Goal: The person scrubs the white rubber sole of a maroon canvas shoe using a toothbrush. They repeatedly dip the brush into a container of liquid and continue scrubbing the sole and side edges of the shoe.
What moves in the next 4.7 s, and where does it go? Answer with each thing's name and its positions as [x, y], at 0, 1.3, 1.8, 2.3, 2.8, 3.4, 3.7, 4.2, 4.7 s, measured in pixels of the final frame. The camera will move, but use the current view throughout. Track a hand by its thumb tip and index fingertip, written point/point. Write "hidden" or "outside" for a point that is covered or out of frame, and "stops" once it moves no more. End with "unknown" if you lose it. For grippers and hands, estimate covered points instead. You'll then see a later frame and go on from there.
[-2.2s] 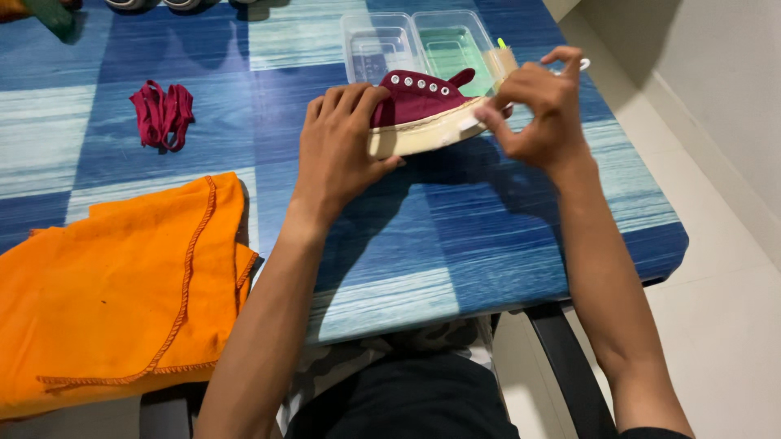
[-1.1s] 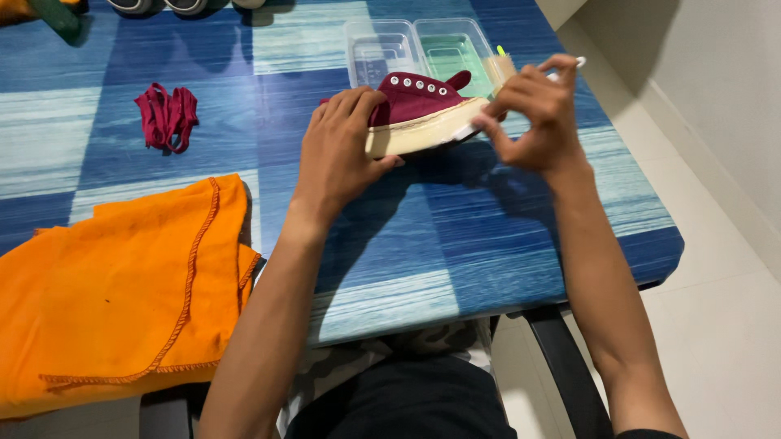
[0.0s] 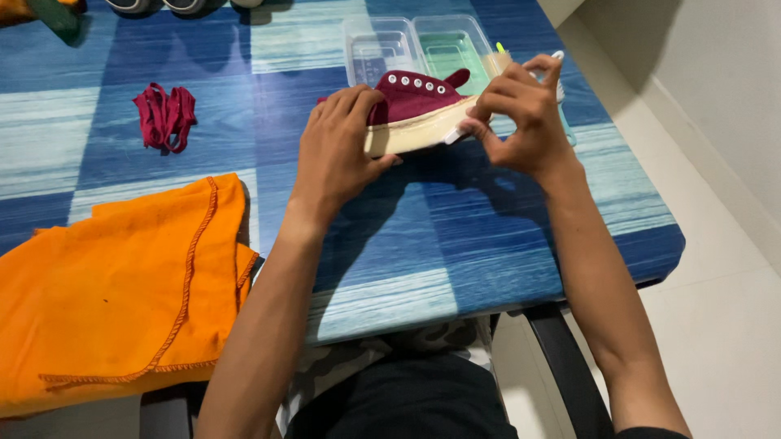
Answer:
maroon canvas shoe: [399, 119] [398, 120] [400, 121] [402, 123] [400, 122] [388, 122] [384, 123] [373, 131] [364, 132]
white toothbrush: [504, 98] [513, 96] [525, 93] [524, 97] [509, 103] [474, 119] [510, 101] [492, 110] [484, 112]
left hand: [397, 164]/[383, 98] [396, 166]/[383, 100] [395, 167]/[382, 101] [395, 166]/[385, 104] [395, 167]/[383, 93] [384, 174]/[377, 79] [388, 168]/[387, 88] [377, 163]/[384, 93] [382, 157]/[396, 89]
right hand: [456, 121]/[476, 123] [465, 117]/[484, 120] [478, 105]/[497, 113] [477, 106]/[495, 112] [465, 118]/[480, 117] [425, 133]/[445, 136] [459, 106]/[479, 114] [453, 119]/[464, 119] [437, 123]/[450, 126]

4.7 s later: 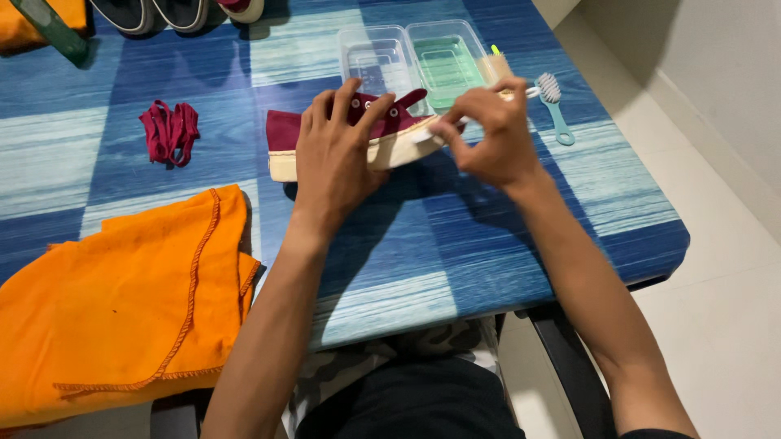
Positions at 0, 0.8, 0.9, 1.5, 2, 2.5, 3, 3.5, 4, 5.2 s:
white toothbrush: [477, 113] [471, 116] [483, 110] [460, 122] [475, 114] [485, 107] [472, 115] [463, 124] [469, 121] [474, 120]
right hand: [431, 126]/[444, 128] [422, 125]/[440, 130] [433, 116]/[452, 121] [410, 130]/[428, 134] [427, 121]/[446, 123] [438, 112]/[457, 115] [428, 121]/[441, 121] [418, 136]/[436, 140] [424, 133]/[439, 137] [427, 127]/[446, 132]

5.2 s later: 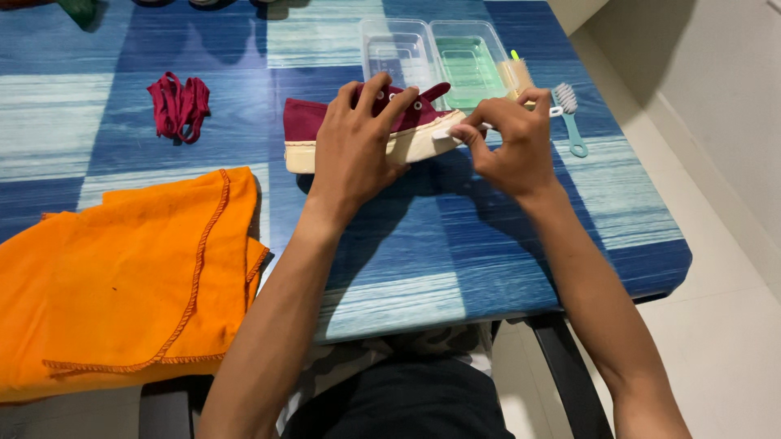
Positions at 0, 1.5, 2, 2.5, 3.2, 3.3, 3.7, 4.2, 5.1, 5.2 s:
white toothbrush: [498, 123] [475, 138] [498, 123] [507, 116] [486, 126] [506, 115] [492, 125] [503, 120] [497, 132] [505, 126]
right hand: [450, 126]/[468, 133] [423, 157]/[453, 163] [442, 151]/[473, 151] [452, 142]/[483, 142] [437, 150]/[457, 147] [459, 132]/[479, 129] [449, 139]/[466, 135] [457, 128]/[484, 121] [447, 130]/[477, 137] [458, 120]/[495, 131]

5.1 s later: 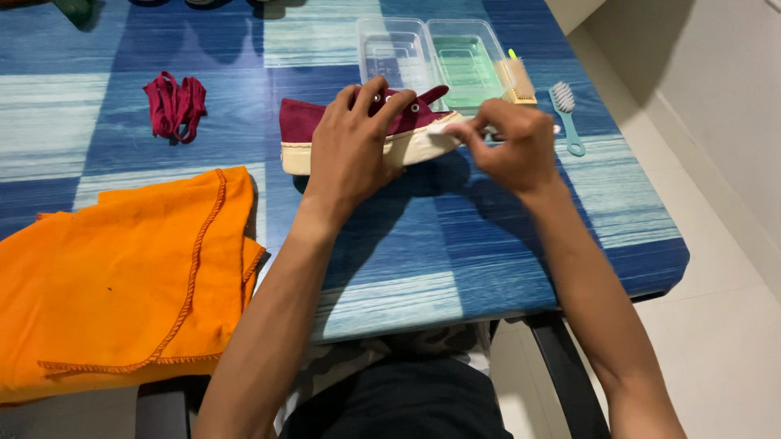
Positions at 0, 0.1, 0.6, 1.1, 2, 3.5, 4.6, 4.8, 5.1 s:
white toothbrush: [494, 130] [503, 125] [501, 130] [482, 142] [477, 147] [486, 144] [495, 134] [490, 139] [497, 133]
right hand: [445, 129]/[475, 136] [455, 119]/[493, 130] [456, 117]/[480, 127] [433, 144]/[472, 147] [429, 152]/[461, 151] [437, 149]/[466, 151] [451, 128]/[476, 139] [444, 131]/[470, 138] [451, 126]/[479, 132]

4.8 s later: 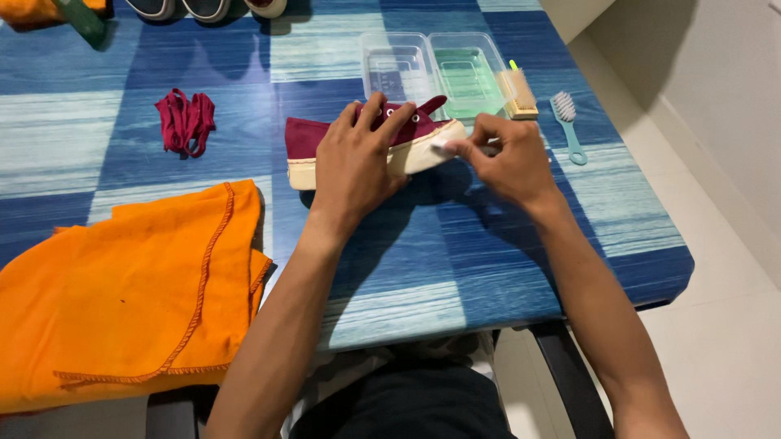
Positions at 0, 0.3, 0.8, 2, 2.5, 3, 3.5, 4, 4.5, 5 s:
white toothbrush: [492, 150] [498, 144] [494, 147] [500, 144] [489, 156] [493, 155] [502, 149] [513, 143] [490, 154] [489, 154]
right hand: [446, 143]/[472, 149] [454, 138]/[480, 143] [447, 146]/[472, 151] [458, 137]/[487, 148] [446, 159]/[472, 162] [449, 165]/[471, 168] [456, 156]/[480, 150] [468, 149]/[486, 149] [450, 169]/[466, 166] [450, 170]/[469, 164]

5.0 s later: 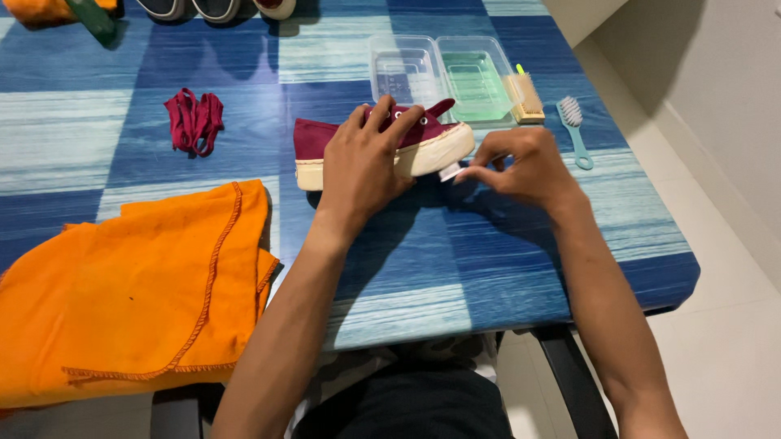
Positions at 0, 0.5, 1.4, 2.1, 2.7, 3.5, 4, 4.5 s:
white toothbrush: [497, 157] [512, 151] [495, 152] [503, 141] [501, 141] [507, 140] [514, 139] [496, 144]
right hand: [457, 172]/[476, 167] [468, 163]/[488, 160] [451, 171]/[469, 164] [459, 165]/[478, 156] [458, 165]/[478, 154] [464, 155]/[484, 150] [470, 149]/[489, 145] [453, 159]/[472, 155]

